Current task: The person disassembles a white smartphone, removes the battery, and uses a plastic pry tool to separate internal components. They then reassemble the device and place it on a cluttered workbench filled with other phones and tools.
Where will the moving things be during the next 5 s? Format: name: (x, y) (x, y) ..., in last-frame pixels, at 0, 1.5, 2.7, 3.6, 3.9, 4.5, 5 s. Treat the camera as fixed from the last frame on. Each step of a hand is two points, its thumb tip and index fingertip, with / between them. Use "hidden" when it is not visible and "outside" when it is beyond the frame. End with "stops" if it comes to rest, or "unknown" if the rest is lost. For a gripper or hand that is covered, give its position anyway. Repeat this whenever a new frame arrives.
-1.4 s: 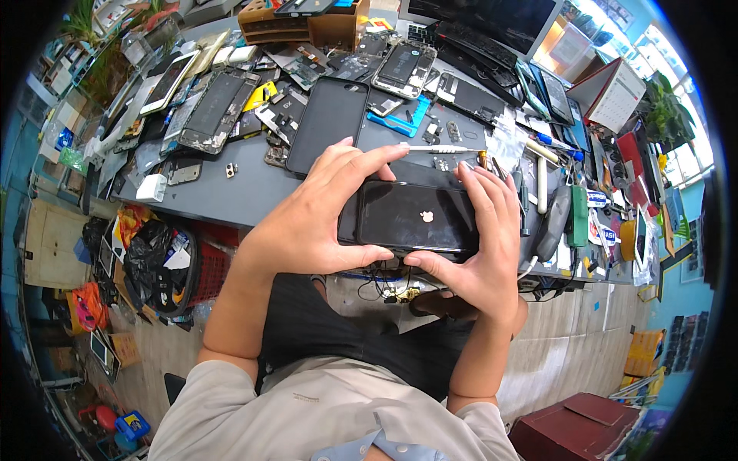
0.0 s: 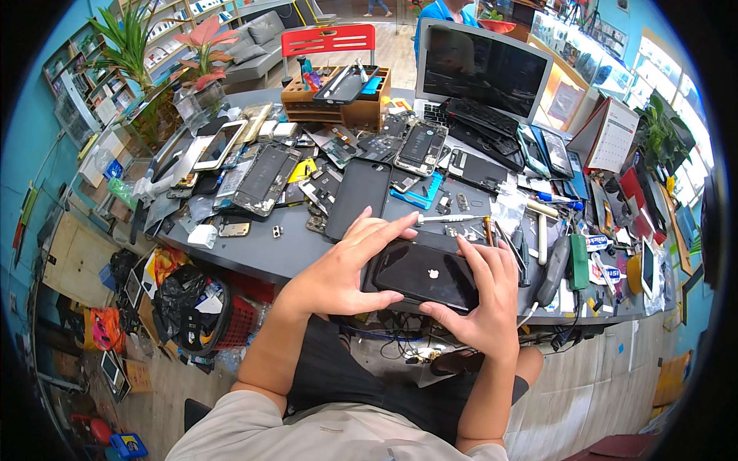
left hand: (396, 303)/(415, 214) (396, 303)/(410, 221) (387, 265)/(395, 213) (379, 259)/(390, 220) stops

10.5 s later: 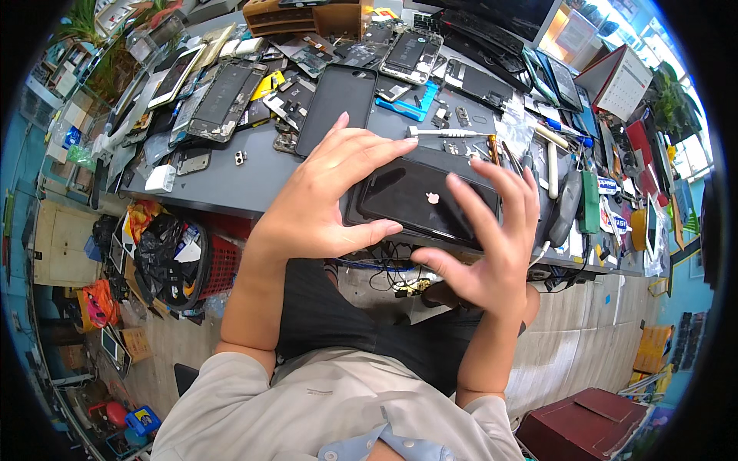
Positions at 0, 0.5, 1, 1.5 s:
black iPhone showing Apple logo: (429, 198) (429, 200) (422, 201) (415, 205)
left hand: (389, 228)/(407, 147) (387, 227)/(408, 146) (375, 229)/(395, 146) (366, 231)/(389, 144)
right hand: (416, 253)/(451, 176) (469, 288)/(498, 270) (341, 315)/(355, 311) (354, 294)/(356, 282)

